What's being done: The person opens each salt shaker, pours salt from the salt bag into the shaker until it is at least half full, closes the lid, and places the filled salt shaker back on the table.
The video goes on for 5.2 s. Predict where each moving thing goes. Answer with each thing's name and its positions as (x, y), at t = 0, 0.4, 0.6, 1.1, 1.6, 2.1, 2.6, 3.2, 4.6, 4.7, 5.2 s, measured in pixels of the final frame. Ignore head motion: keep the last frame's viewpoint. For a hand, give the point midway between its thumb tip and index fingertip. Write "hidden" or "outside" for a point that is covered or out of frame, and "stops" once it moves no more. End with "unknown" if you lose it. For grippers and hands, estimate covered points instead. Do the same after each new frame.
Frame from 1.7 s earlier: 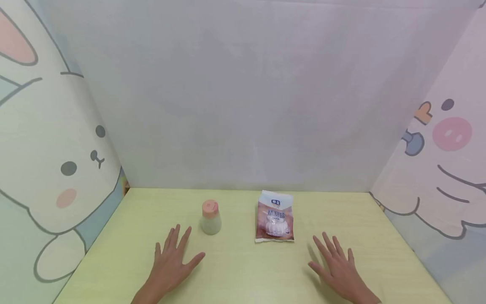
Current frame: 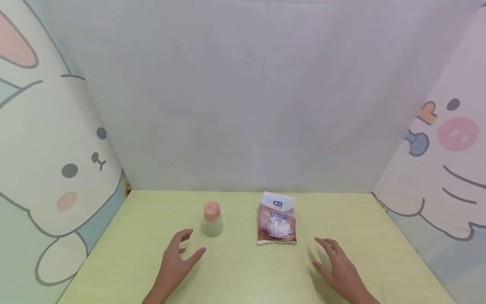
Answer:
left hand: (196, 242) (198, 241) (198, 239) (201, 234) (204, 231) (205, 227) (206, 223) (211, 220) (214, 218) stops
right hand: (316, 255) (311, 253) (308, 251) (299, 246) (291, 240) (281, 235) (273, 227) (262, 222) (228, 214) (226, 213) (215, 210)

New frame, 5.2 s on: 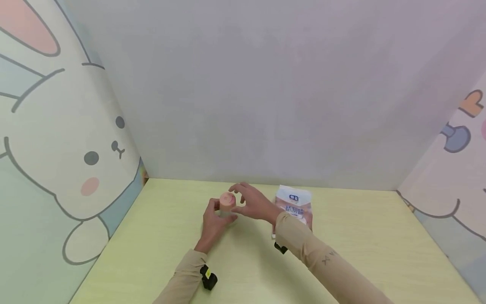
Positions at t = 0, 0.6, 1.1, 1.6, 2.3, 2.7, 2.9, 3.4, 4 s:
right hand: (229, 203) (221, 206) (221, 205) (220, 207) (221, 206) (221, 204) (220, 200) stops

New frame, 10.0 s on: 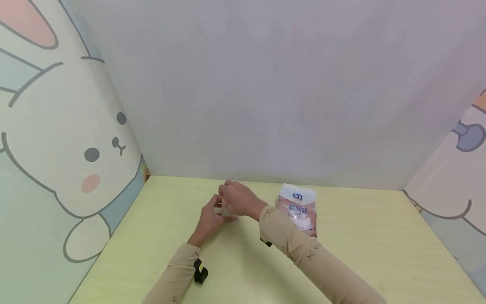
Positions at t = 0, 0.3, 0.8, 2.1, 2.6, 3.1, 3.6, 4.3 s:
pink salt shaker lid: (225, 199) (227, 199) (232, 196) (257, 212) (268, 223) (280, 232) (294, 239) (310, 250)
right hand: (222, 201) (224, 201) (228, 196) (252, 213) (263, 226) (276, 236) (289, 244) (305, 253)

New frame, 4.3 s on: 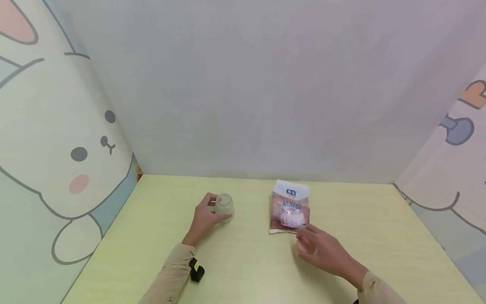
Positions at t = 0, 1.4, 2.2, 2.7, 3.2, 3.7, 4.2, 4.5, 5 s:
pink salt shaker lid: (304, 246) (317, 255) (333, 261) (337, 262) (341, 263) (343, 264) stops
right hand: (299, 249) (315, 258) (330, 265) (335, 267) (338, 269) (340, 268) stops

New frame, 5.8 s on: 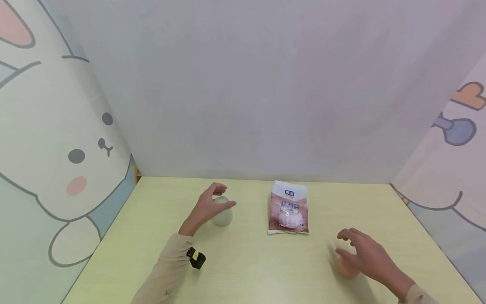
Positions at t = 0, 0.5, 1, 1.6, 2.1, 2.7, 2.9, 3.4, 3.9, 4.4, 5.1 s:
left hand: (230, 197) (236, 192) (252, 187) (262, 186) (268, 184) (278, 181) (281, 182) (284, 186) (286, 186) (288, 192) unknown
right hand: (340, 249) (331, 240) (323, 234) (317, 231) (308, 231) (304, 231) stops

